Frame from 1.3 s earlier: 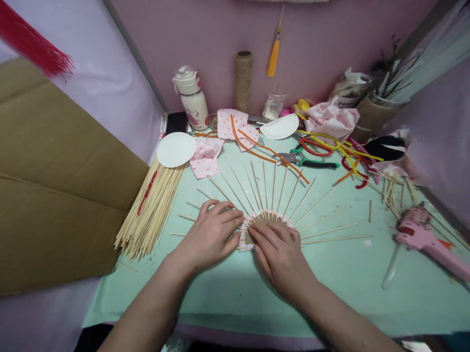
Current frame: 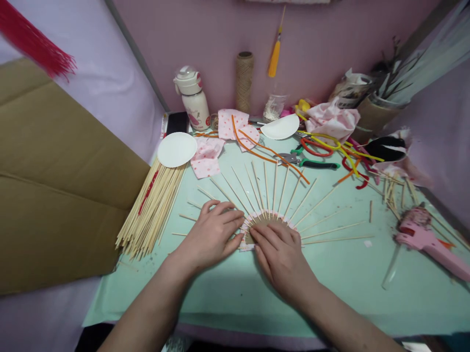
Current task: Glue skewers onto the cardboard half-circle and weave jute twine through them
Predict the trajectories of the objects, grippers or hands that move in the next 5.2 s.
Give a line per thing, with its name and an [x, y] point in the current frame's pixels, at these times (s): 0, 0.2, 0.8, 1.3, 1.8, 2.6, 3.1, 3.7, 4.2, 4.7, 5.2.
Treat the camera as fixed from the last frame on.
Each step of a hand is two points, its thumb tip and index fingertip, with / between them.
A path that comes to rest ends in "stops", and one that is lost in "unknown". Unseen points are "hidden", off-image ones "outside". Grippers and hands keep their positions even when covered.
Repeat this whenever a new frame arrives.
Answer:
pink hot glue gun: [427, 242] [427, 242] [427, 242] [427, 242] [427, 242] [430, 240] [432, 235] [359, 239] [291, 232] [284, 229] [283, 228]
thin bamboo skewer: [237, 197] [237, 197] [237, 197] [237, 197] [248, 197] [239, 197] [236, 203] [226, 209] [219, 205] stops
left hand: [244, 233]/[248, 223] [243, 233]/[249, 223] [244, 233]/[249, 224] [241, 229]/[245, 219] [236, 193]/[236, 195] [240, 171]/[240, 175] [228, 189]/[232, 190] [208, 191]/[214, 191] [193, 188]/[201, 188] stops
right hand: [256, 244]/[248, 230] [256, 244]/[248, 230] [255, 244]/[248, 231] [269, 245]/[258, 235] [333, 248]/[322, 234] [430, 247]/[434, 233] [432, 242]/[436, 229] [346, 247]/[326, 214] [292, 250]/[279, 228] [285, 246]/[274, 232] [283, 244]/[272, 222]

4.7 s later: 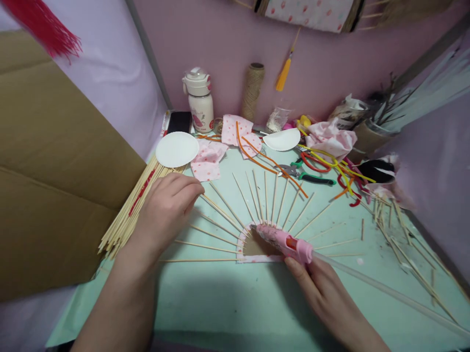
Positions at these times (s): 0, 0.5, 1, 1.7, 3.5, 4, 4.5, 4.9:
pink hot glue gun: [285, 242] [284, 241] [285, 242] [289, 247] [441, 279] [446, 280] stops
thin bamboo skewer: [221, 213] [221, 213] [222, 214] [222, 215] [244, 211] stops
left hand: [195, 194]/[204, 195] [195, 194]/[205, 195] [198, 195]/[206, 196] [199, 197]/[209, 196] [236, 200]/[234, 201] stops
right hand: [286, 261]/[274, 244] [284, 259]/[272, 234] [285, 260]/[273, 234] [289, 267]/[277, 238] [438, 280]/[432, 263] [298, 260]/[286, 242] [272, 254]/[260, 242] [270, 252]/[260, 239]

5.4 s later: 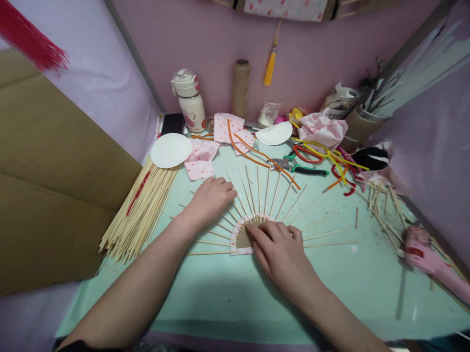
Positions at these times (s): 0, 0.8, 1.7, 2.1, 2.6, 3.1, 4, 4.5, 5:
thin bamboo skewer: [238, 204] [238, 205] [229, 198] stops
left hand: [232, 198]/[228, 200] [232, 200]/[229, 201] [239, 224]/[242, 217] stops

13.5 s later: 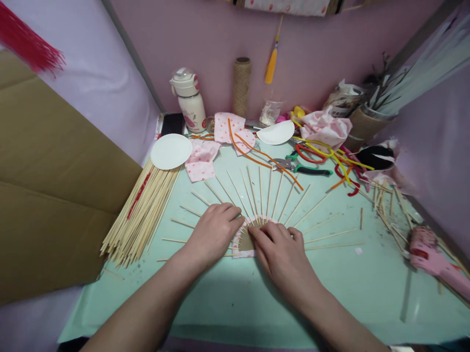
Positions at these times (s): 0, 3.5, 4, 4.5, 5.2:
right hand: [257, 239]/[249, 229] [264, 248]/[257, 234] [260, 244]/[251, 232] [256, 243]/[249, 229] [256, 243]/[248, 229]

